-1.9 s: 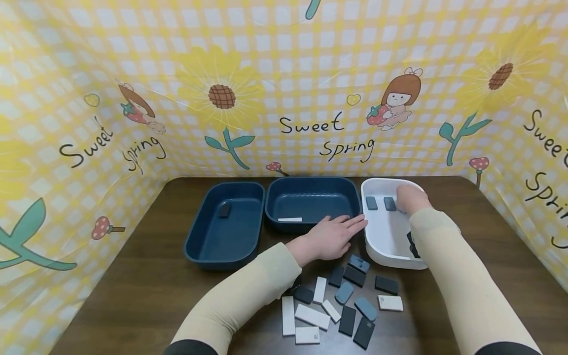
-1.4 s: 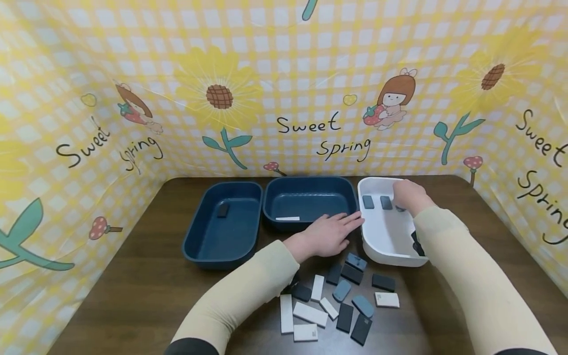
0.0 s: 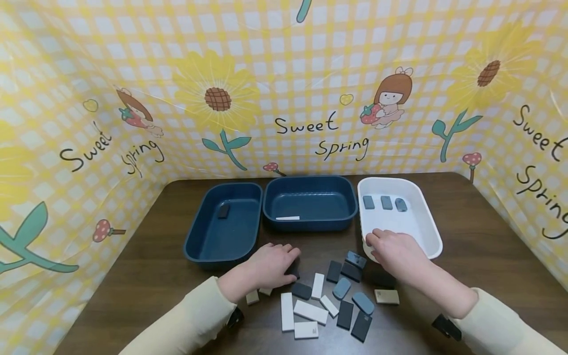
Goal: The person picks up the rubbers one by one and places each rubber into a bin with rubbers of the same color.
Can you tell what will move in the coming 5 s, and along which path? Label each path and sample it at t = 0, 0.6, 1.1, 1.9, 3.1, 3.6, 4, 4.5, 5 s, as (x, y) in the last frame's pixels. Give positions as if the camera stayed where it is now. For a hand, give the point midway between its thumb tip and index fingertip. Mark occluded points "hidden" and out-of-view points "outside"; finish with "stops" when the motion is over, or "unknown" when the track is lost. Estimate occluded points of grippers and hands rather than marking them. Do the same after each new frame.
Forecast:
small black rubber: (292, 270) (295, 270) (289, 267) (239, 223) hidden hidden hidden hidden (237, 211)
left hand: (288, 265) (290, 269) (286, 265) (239, 226) (233, 209) (234, 211) (234, 209) (238, 213) (234, 248)
right hand: (359, 250) (360, 249) (351, 245) (279, 241) (254, 250) (253, 249) (256, 242) (293, 239) (318, 263)

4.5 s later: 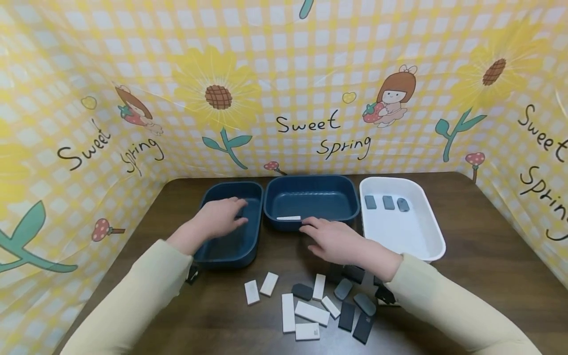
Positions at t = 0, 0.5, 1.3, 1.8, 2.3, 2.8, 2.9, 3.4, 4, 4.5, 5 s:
black rectangular rubber: (335, 273) (333, 273) (331, 272) (331, 271) (323, 258) (307, 243) (304, 242) (276, 211) (248, 214) hidden hidden
left hand: (238, 212) (234, 248) (235, 260) (235, 260) (224, 241) (185, 224) stops
right hand: (294, 239) (319, 264) (321, 273) (321, 272) (312, 257) (295, 244) (291, 242) (262, 214) (238, 218) (241, 208) (241, 207)

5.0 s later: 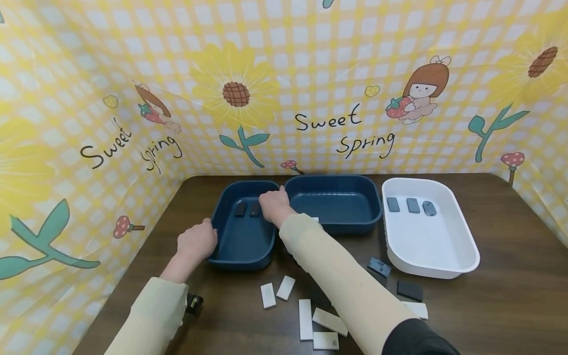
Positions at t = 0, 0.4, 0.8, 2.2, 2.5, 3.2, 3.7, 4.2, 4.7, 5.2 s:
narrow white rubber: (338, 298) (338, 298) (338, 298) (338, 298) (338, 298) (338, 298) (338, 300) (338, 295) (339, 265) (330, 229)
left hand: (203, 227) (203, 227) (203, 227) (204, 228) (204, 227) (204, 227) (204, 227) (203, 227) (202, 223) (250, 214)
right hand: (257, 206) (255, 204) (253, 204) (308, 223) (326, 227) (327, 285) (324, 288) (327, 285) (328, 261) (321, 230)

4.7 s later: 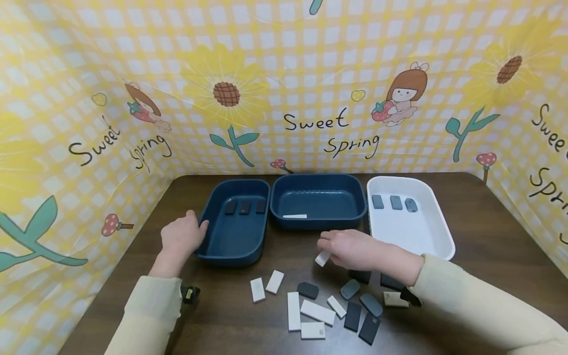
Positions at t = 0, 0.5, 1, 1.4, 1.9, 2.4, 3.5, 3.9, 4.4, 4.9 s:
narrow white rubber: (324, 256) (317, 223) (296, 193) (288, 200) (289, 206) stops
left hand: (192, 220) (240, 211) (267, 214) stops
right hand: (315, 255) (309, 225) (289, 197) (282, 202) (281, 205) (279, 205) (283, 197) (280, 219) (273, 276) (264, 285)

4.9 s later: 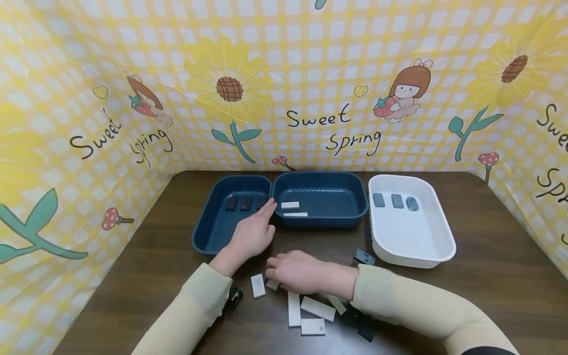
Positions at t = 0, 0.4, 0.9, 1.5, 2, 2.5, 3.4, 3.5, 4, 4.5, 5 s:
small white rubber: (273, 282) (274, 284) (279, 282) (305, 242) (307, 197) (301, 188) (295, 196) stops
right hand: (265, 281) (265, 280) (271, 277) (295, 241) (298, 200) (293, 190) (288, 192) (286, 192) (284, 193) (284, 190) (291, 196)

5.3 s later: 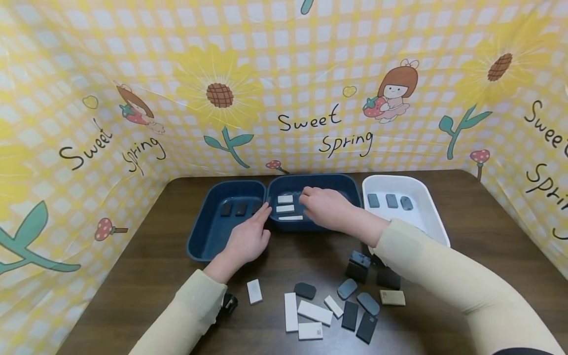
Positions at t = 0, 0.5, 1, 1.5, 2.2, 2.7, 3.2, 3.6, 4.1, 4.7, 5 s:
small white rubber: (254, 291) (254, 291) (254, 291) (252, 289) (267, 280) (279, 274) (307, 221) (318, 198) (310, 211) (309, 216) (309, 216)
right hand: (291, 209) (296, 240) (262, 293) (243, 303) (253, 293) (271, 272) (297, 222) (309, 202) (299, 210) stops

